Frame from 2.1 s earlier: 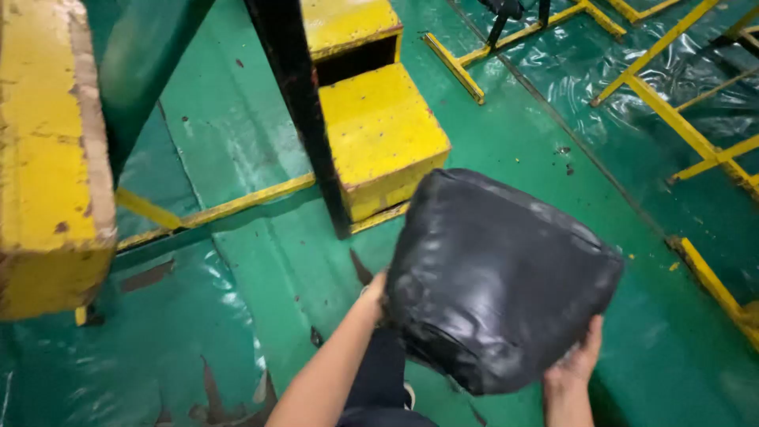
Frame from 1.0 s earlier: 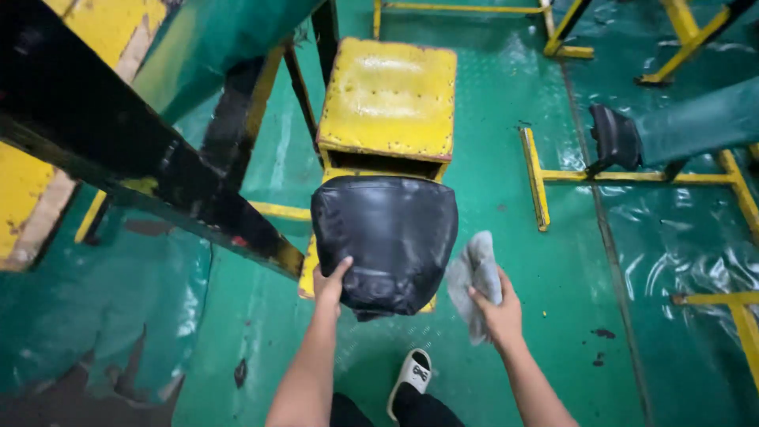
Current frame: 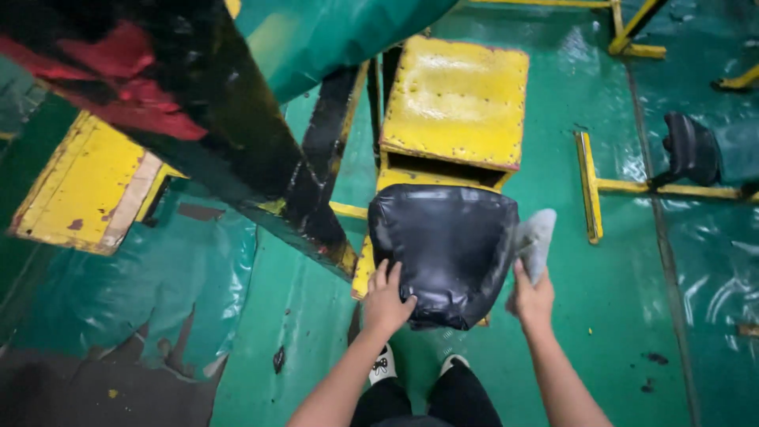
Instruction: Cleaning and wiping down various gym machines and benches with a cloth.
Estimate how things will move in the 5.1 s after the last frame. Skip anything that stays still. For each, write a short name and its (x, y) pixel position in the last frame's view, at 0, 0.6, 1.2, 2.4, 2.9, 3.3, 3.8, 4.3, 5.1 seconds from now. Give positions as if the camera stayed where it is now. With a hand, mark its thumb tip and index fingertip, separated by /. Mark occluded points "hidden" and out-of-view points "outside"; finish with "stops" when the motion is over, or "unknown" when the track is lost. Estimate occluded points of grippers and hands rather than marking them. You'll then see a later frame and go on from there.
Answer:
black vinyl seat cushion: (444, 251) (444, 235) (444, 235) (432, 236) (430, 238) (437, 229) (435, 232) (429, 238) (438, 233)
light blue cleaning cloth: (531, 249) (510, 306) (507, 326) (453, 202) (489, 209) (426, 241) (442, 222) (475, 251) (419, 203)
left hand: (414, 297)/(392, 261) (474, 292)/(454, 263) (504, 322)/(483, 284) (414, 287)/(392, 239) (414, 288)/(393, 239) (415, 290)/(396, 248) (417, 287)/(394, 239) stops
right hand: (516, 266)/(518, 264) (534, 290)/(511, 290) (529, 319)/(517, 290) (424, 220)/(435, 194) (457, 238)/(469, 207) (415, 276)/(408, 240) (419, 247)/(423, 218) (453, 273)/(460, 251) (396, 232)/(396, 204)

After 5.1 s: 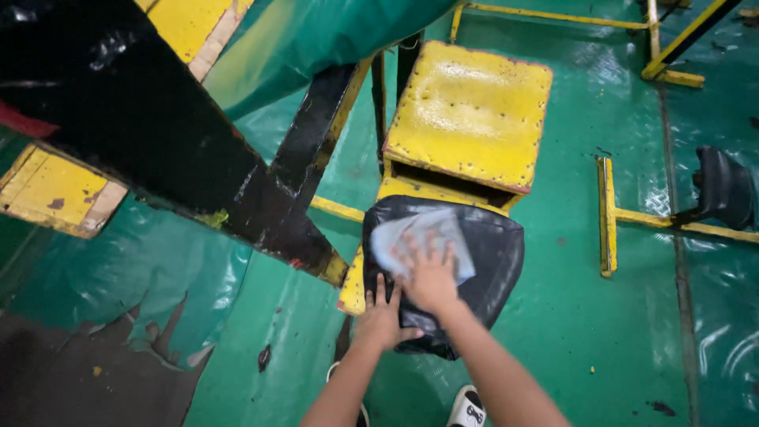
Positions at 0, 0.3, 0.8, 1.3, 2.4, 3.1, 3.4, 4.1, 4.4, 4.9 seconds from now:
black vinyl seat cushion: (442, 273) (440, 272) (437, 265) (442, 266) (428, 268) (433, 271) (451, 293) (469, 303) (467, 298) (493, 302)
light blue cleaning cloth: (421, 244) (481, 278) (448, 298) (460, 208) (502, 358) (551, 397) (525, 384) (532, 382) (530, 372) (583, 360)
left hand: (420, 337)/(395, 278) (422, 337)/(397, 276) (424, 332)/(399, 287) (427, 328)/(402, 272) (421, 348)/(447, 324) (425, 335)/(469, 322) (460, 352)/(501, 331) (493, 380)/(536, 361) (481, 368)/(519, 328) (493, 343)/(449, 279)
right hand: (398, 275)/(398, 245) (476, 313)/(476, 278) (434, 334)/(426, 300) (432, 214)/(438, 193) (534, 348)/(513, 341) (576, 382)/(553, 373) (544, 360)/(520, 360) (541, 346)/(515, 340) (544, 342)/(514, 335) (602, 343)/(581, 330)

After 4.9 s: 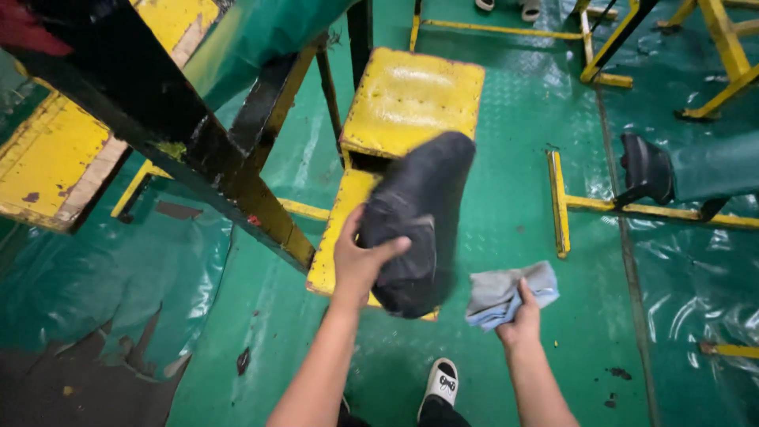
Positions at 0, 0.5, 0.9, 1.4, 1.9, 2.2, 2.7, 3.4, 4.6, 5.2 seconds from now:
black vinyl seat cushion: (415, 225) (394, 245) (398, 240) (400, 218) (412, 209) (408, 212) (408, 222) (407, 220) (404, 222) (398, 212)
light blue cleaning cloth: (510, 295) (518, 306) (499, 251) (437, 206) (450, 221) (414, 234) (395, 208) (400, 217) (459, 202) (456, 181)
left hand: (410, 250)/(377, 205) (349, 263)/(337, 243) (350, 264)/(327, 254) (402, 264)/(365, 229) (415, 262)/(371, 214) (402, 258)/(374, 206) (409, 269)/(367, 212) (408, 270)/(373, 220) (372, 241)/(325, 243) (371, 242)/(329, 243)
right hand: (524, 278)/(509, 272) (523, 299)/(510, 290) (476, 259)/(475, 266) (422, 219)/(441, 193) (432, 248)/(438, 212) (398, 268)/(400, 234) (381, 225)/(382, 196) (396, 246)/(389, 213) (452, 219)/(451, 189) (453, 192)/(455, 175)

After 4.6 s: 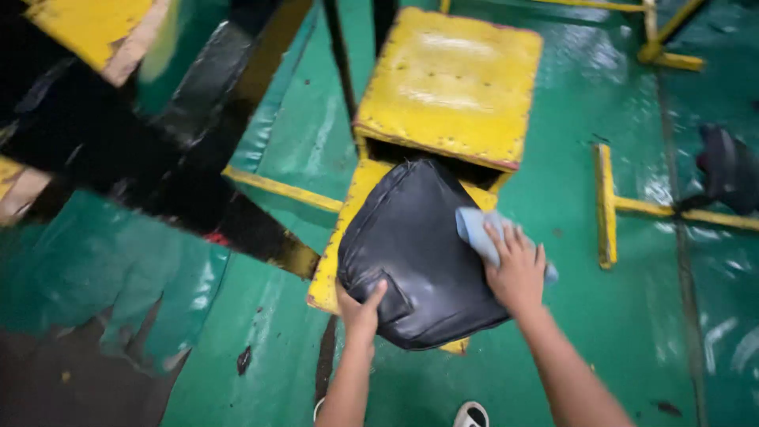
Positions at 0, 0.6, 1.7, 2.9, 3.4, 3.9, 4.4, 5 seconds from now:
black vinyl seat cushion: (425, 257) (418, 245) (441, 262) (396, 265) (388, 274) (394, 259) (404, 273) (411, 264)
light blue cleaning cloth: (498, 241) (495, 211) (518, 308) (387, 301) (380, 295) (381, 298) (396, 325) (455, 278)
left hand: (384, 282)/(327, 278) (382, 285)/(332, 278) (419, 317)/(397, 299) (356, 321)/(307, 301) (356, 320)/(308, 304) (365, 325)/(316, 313) (354, 323)/(334, 310) (424, 313)/(405, 278)
right hand: (487, 261)/(488, 224) (489, 224)/(493, 202) (508, 314)/(514, 302) (389, 350)/(380, 306) (390, 342)/(373, 302) (393, 353)/(385, 310) (405, 361)/(391, 321) (457, 308)/(465, 278)

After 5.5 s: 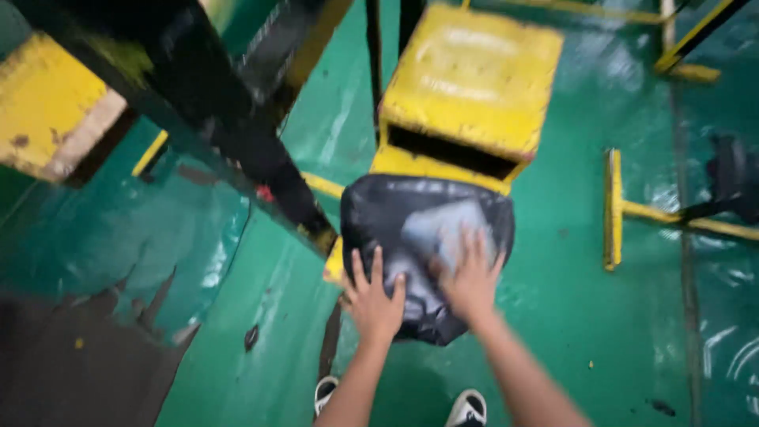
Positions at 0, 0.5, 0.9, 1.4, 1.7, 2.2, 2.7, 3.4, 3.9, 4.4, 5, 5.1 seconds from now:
black vinyl seat cushion: (427, 251) (425, 254) (433, 257) (421, 246) (433, 263) (439, 272) (439, 277) (441, 285) (456, 305) (480, 288) (479, 291) (470, 287)
light blue cleaning cloth: (448, 234) (428, 226) (400, 178) (465, 239) (406, 221) (500, 324) (447, 324) (376, 262) (506, 267) (542, 284) (548, 333) (548, 308)
left hand: (400, 286)/(374, 254) (398, 280)/(375, 255) (404, 279)/(382, 251) (371, 284)/(349, 267) (378, 294)/(353, 275) (395, 325)/(339, 331) (394, 338)/(388, 331) (395, 344)/(361, 349) (468, 340)/(433, 310) (485, 325)/(440, 281) (480, 326)/(445, 283) (482, 329)/(438, 281)
right hand: (434, 269)/(449, 235) (444, 262)/(421, 229) (385, 188)/(397, 173) (472, 282)/(451, 242) (393, 258)/(392, 224) (488, 360)/(501, 321) (442, 358)/(441, 319) (369, 301)/(355, 262) (506, 299)/(496, 268) (543, 317)/(537, 299) (554, 358)/(549, 349) (544, 333)/(550, 318)

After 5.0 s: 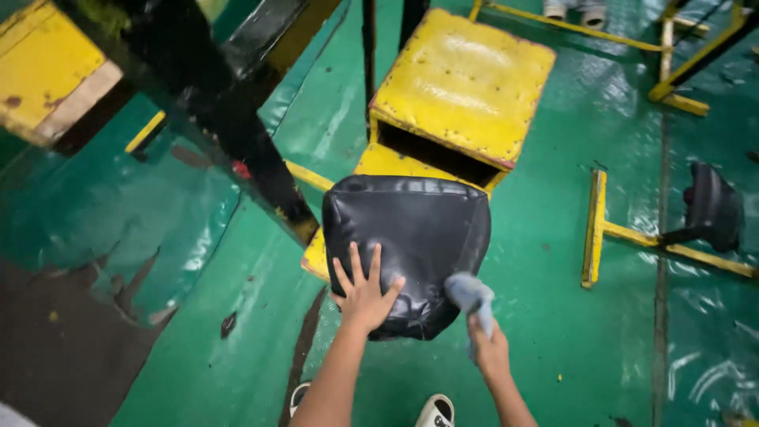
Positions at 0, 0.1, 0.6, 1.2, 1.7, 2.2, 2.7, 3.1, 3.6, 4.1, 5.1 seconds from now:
black vinyl seat cushion: (406, 251) (398, 247) (392, 232) (405, 232) (407, 231) (407, 233) (403, 232) (403, 230) (395, 234) (404, 223) (397, 226)
light blue cleaning cloth: (472, 300) (471, 277) (438, 301) (453, 264) (440, 269) (409, 249) (462, 196) (406, 161) (435, 199) (431, 259) (418, 238)
left hand: (403, 280)/(378, 243) (403, 282)/(372, 241) (401, 269)/(370, 226) (410, 272)/(377, 229) (408, 275)/(380, 225) (404, 274)/(378, 230) (408, 266)/(375, 224) (412, 267)/(377, 225) (407, 269)/(372, 228) (399, 276)/(376, 226) (358, 242)/(333, 227)
right hand: (472, 320)/(473, 315) (463, 296)/(473, 286) (439, 324)/(439, 310) (457, 300)/(448, 270) (434, 300)/(429, 268) (393, 277)/(398, 255) (440, 214)/(452, 178) (382, 163)/(394, 159) (417, 227)/(427, 187) (417, 296)/(416, 257) (407, 266)/(409, 232)

